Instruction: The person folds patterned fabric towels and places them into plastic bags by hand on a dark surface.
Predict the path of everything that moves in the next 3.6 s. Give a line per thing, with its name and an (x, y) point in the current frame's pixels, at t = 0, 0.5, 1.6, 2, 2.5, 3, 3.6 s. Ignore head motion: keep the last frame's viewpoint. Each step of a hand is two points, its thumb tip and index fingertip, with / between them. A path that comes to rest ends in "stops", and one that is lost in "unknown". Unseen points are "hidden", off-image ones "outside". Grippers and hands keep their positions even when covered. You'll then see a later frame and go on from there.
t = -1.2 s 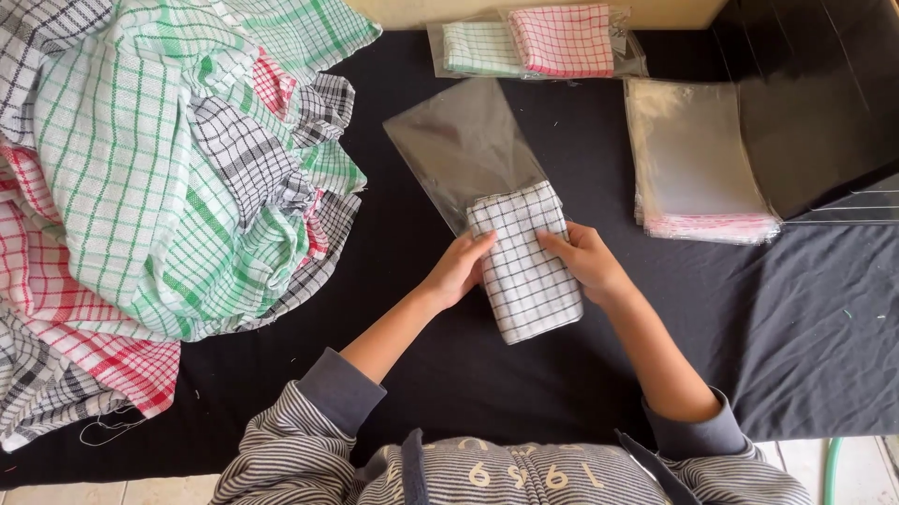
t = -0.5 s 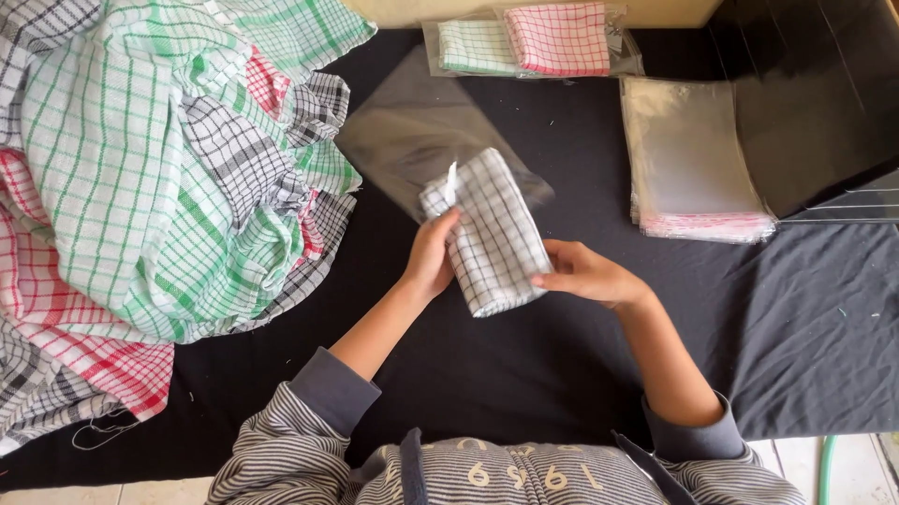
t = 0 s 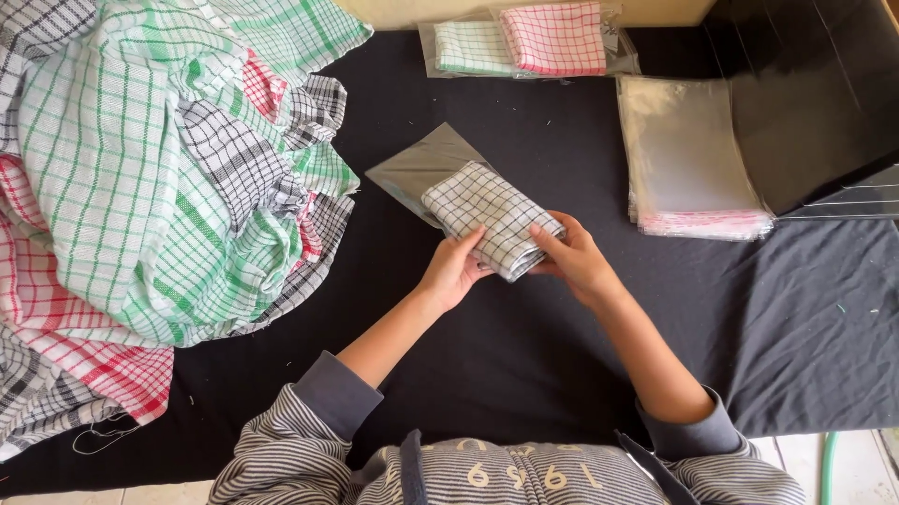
folded black-and-white checked towel: (492, 219) (469, 209) (495, 238) (484, 237) (487, 232) (459, 197) (491, 175)
clear plastic bag: (449, 189) (458, 206) (502, 242) (485, 239) (488, 232) (460, 197) (499, 178)
left hand: (486, 221)/(491, 217) (506, 244)/(510, 256) (472, 236)/(459, 198) (466, 226)/(421, 194) (461, 229)/(445, 187) (433, 196)/(425, 182) (357, 175)/(357, 168)
right hand: (530, 225)/(541, 214) (521, 240)/(531, 209) (504, 269)/(503, 226) (524, 254)/(515, 214) (546, 219)/(546, 209) (577, 202)/(586, 199) (529, 168)/(537, 162)

